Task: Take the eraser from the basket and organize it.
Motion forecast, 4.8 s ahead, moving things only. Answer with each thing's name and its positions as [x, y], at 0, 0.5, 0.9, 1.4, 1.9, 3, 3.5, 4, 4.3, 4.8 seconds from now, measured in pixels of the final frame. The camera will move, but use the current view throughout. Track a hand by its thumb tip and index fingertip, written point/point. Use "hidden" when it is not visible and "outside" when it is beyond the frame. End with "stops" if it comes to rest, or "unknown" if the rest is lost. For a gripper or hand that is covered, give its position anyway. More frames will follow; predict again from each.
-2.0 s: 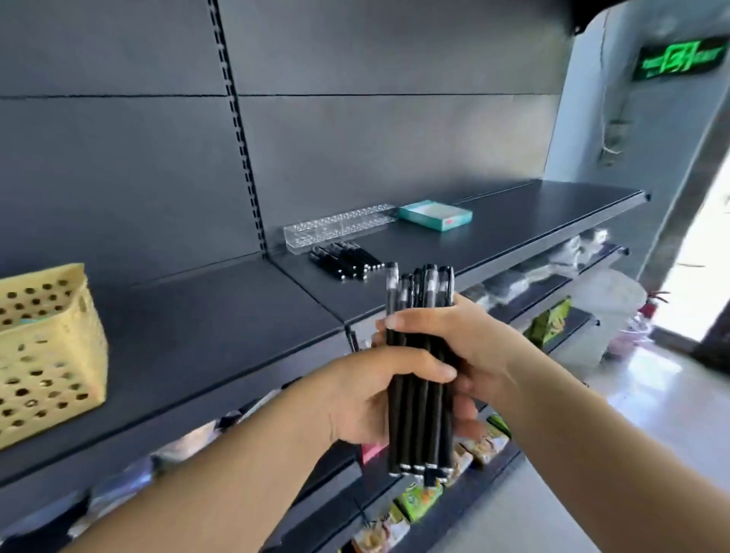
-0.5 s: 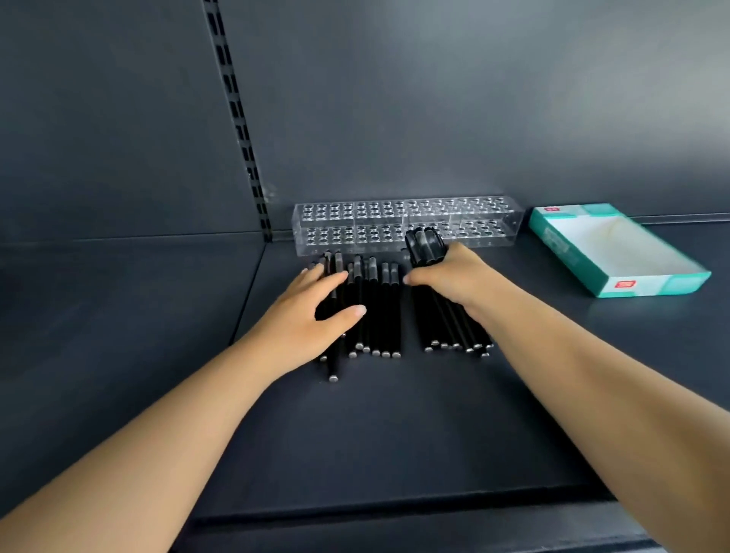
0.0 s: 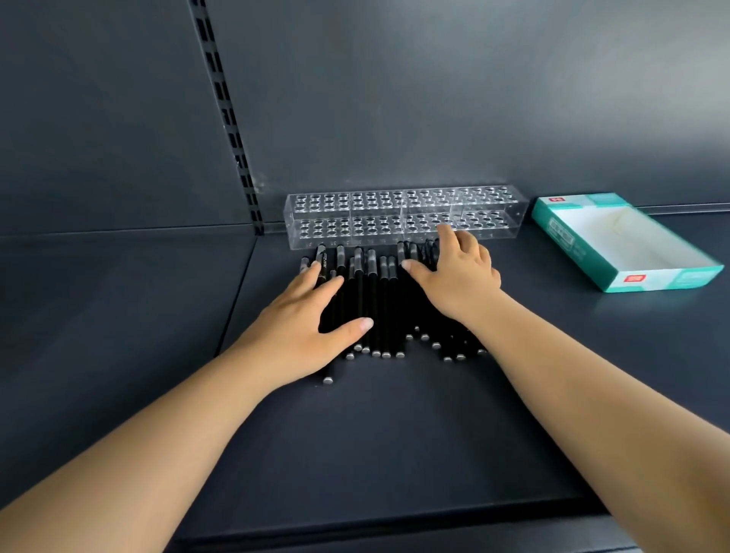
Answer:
bundle of black gel pens: [439, 306] [445, 296] [438, 294] [433, 292] [460, 271] stops
pile of black gel pens: [354, 306] [348, 306] [353, 299] [351, 301] [377, 270] stops
left hand: [368, 314]/[345, 263] [344, 447]/[359, 297] [375, 374]/[378, 288] [338, 319]/[343, 276] unknown
right hand: [406, 254]/[437, 219] [434, 281]/[446, 229] [447, 361]/[433, 276] [437, 327]/[421, 265] unknown

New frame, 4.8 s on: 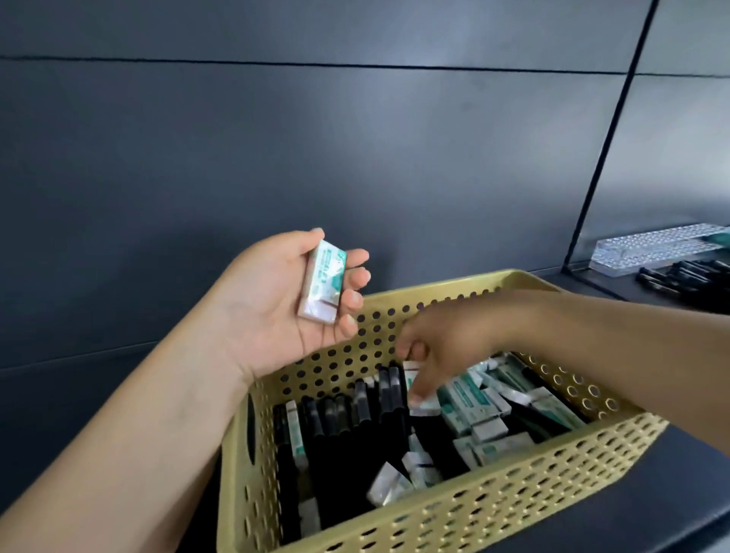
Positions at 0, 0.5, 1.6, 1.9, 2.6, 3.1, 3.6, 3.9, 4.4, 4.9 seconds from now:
white and teal eraser: [323, 282] [305, 271] [321, 292] [324, 291] [316, 286] [317, 284] [317, 289] [318, 290] [296, 272] [274, 251]
white and teal eraser: [422, 390] [384, 237] [338, 286] [339, 288] [328, 285] [328, 286] [327, 292] [330, 296] [315, 284] [300, 249]
white and teal eraser: [474, 407] [474, 407] [475, 388] [409, 302] [341, 280] [341, 281] [341, 285] [344, 290] [335, 271] [319, 237]
white and teal eraser: hidden [436, 375] [436, 375] [436, 375] [440, 377] [460, 356] [473, 403] [506, 400] [498, 395] [330, 217]
white and teal eraser: hidden hidden hidden [468, 408] [468, 408] [468, 408] [475, 415] [480, 419] [469, 398] [347, 205]
left hand: [329, 234]/[373, 257] [308, 207]/[346, 240] [355, 232]/[373, 258] [363, 235]/[377, 269] [350, 228]/[374, 247] [353, 230]/[374, 250] [355, 234]/[370, 250] [361, 242]/[373, 253] [351, 255]/[357, 246] [322, 212]/[352, 200]
right hand: [399, 403]/[393, 362] [385, 233]/[383, 226] [466, 413]/[439, 383] [438, 287]/[406, 286] [407, 376]/[440, 374] [448, 356]/[426, 336] [485, 394]/[459, 367] [469, 423]/[466, 409] [470, 406]/[482, 401] [339, 210]/[342, 229]

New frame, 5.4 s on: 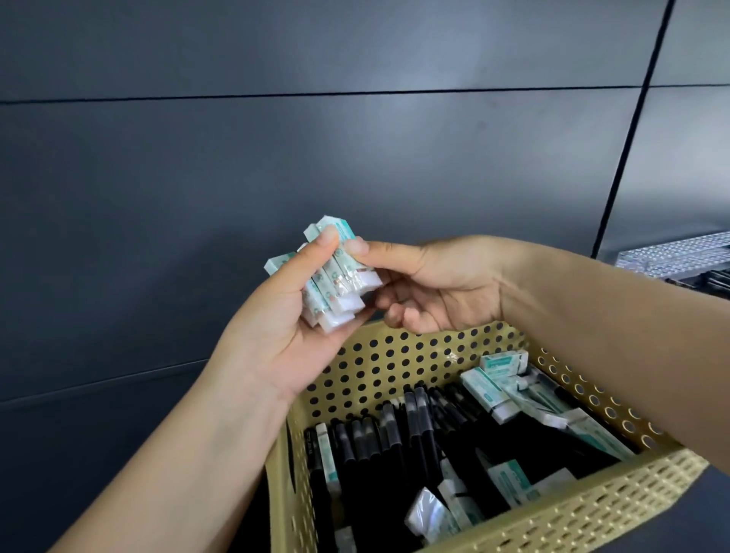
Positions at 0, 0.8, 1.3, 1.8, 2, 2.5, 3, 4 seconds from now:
white and teal eraser: [291, 285] [318, 298] [325, 304] [326, 305] [326, 304] [322, 293] hidden hidden
white and teal eraser: [318, 296] [339, 318] [344, 324] [345, 326] [344, 323] [339, 314] [326, 309] [315, 310]
white and teal eraser: [336, 283] [356, 312] [362, 320] [363, 323] [362, 320] [358, 306] [342, 297] [332, 297]
white and teal eraser: [339, 260] [372, 300] [374, 311] [376, 315] [375, 311] [369, 289] [349, 281] [341, 284]
white and teal eraser: [354, 255] [387, 297] [387, 313] [390, 318] [389, 313] [384, 280] [356, 270] [351, 275]
white and teal eraser: [490, 395] [505, 396] [538, 469] [576, 464] [549, 433] [449, 265] hidden hidden
white and teal eraser: [511, 481] [511, 481] [511, 481] [535, 482] [504, 449] [410, 263] [368, 249] hidden
left hand: [342, 233]/[365, 237] [380, 271]/[387, 273] [391, 279]/[409, 292] [386, 272]/[407, 296] [388, 279]/[407, 292] [381, 260]/[420, 267] [358, 234]/[379, 242] [355, 244]/[371, 235]
right hand: [338, 252]/[357, 289] [475, 400]/[488, 395] [505, 469]/[475, 445] [530, 483]/[521, 464] [511, 445]/[505, 429] [406, 245]/[397, 239] [334, 193]/[355, 242] [339, 227]/[320, 227]

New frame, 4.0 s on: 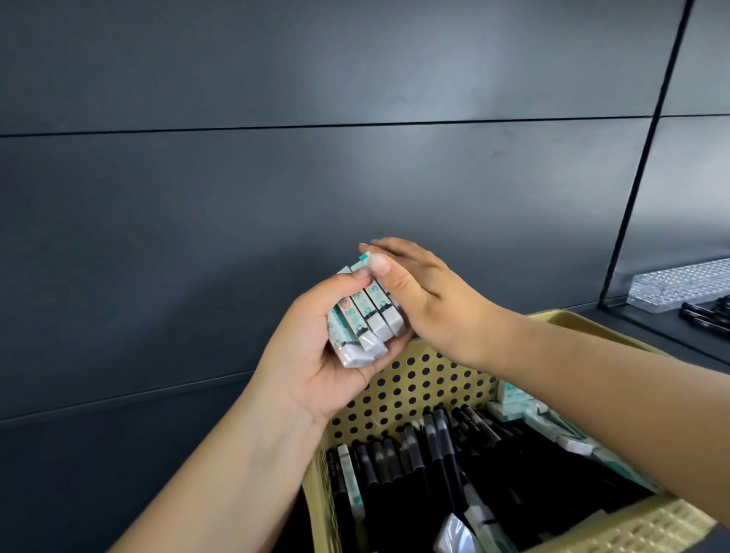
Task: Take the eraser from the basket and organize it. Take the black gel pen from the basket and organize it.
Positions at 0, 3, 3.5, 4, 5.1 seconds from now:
right hand: [366, 255]/[344, 252] outside outside outside outside

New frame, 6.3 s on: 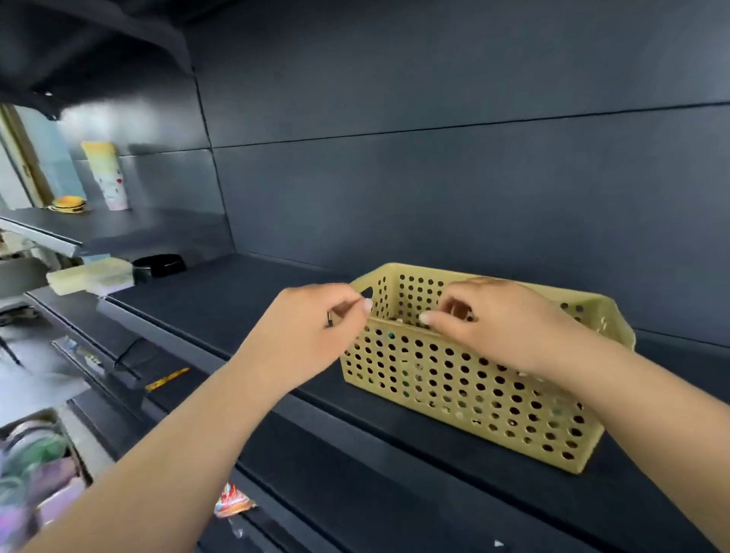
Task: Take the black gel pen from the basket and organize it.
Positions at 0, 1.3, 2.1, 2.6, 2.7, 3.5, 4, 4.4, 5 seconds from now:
white and teal eraser: hidden [534, 345] [522, 329] [404, 257] [409, 264] [412, 269] [422, 273] [428, 257] [417, 257]
white and teal eraser: hidden [502, 351] [502, 351] [502, 351] [502, 351] [530, 363] [478, 293] [427, 223] [415, 250]
left hand: [370, 298]/[372, 315] [421, 297]/[461, 308] [424, 290]/[440, 320] [431, 218]/[450, 257] [439, 227]/[444, 261] [444, 240]/[439, 274] [452, 258]/[460, 274] [444, 231]/[458, 251] [441, 226]/[443, 238]
right hand: [411, 307]/[427, 315] [526, 343]/[531, 333] [518, 318]/[527, 332] [410, 255]/[412, 257] [412, 264]/[414, 260] [524, 378]/[550, 380] [500, 314]/[492, 307] [444, 228]/[452, 228] [430, 237]/[437, 242]

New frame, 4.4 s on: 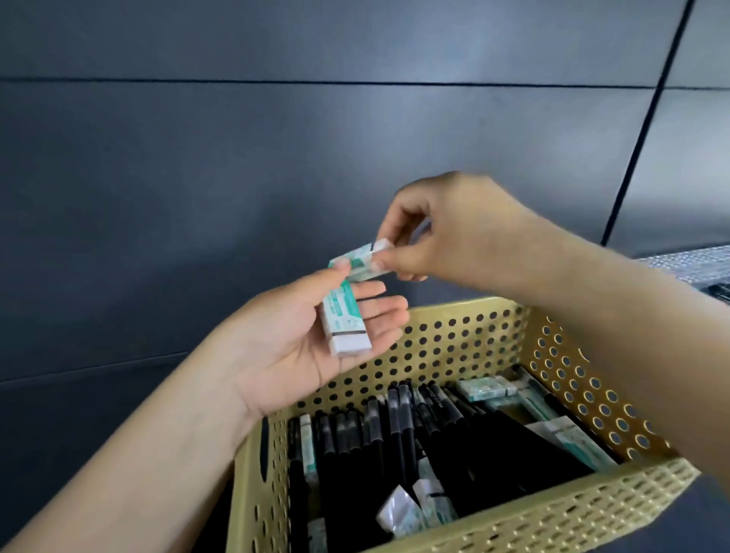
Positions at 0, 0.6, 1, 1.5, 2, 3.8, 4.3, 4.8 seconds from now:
white and teal eraser: [343, 316] [325, 323] [333, 338] [336, 344] [324, 320] [336, 354] stops
white and teal eraser: [363, 261] [341, 318] [351, 336] [354, 345] [346, 314] [358, 358] [355, 356] [353, 354]
white and teal eraser: [487, 389] [487, 389] [487, 389] [488, 392] [426, 312] [389, 360] [386, 357] [384, 354]
left hand: [354, 263]/[391, 290] [351, 255]/[359, 276] [362, 249]/[360, 299] [364, 261]/[375, 310] [355, 256]/[366, 272] [384, 263]/[418, 307] unknown
right hand: [365, 259]/[382, 257] [392, 292]/[381, 291] [476, 390]/[458, 378] [478, 391]/[464, 384] [439, 302]/[416, 307] [505, 408]/[487, 387] [502, 397]/[482, 378] [505, 384]/[496, 375]

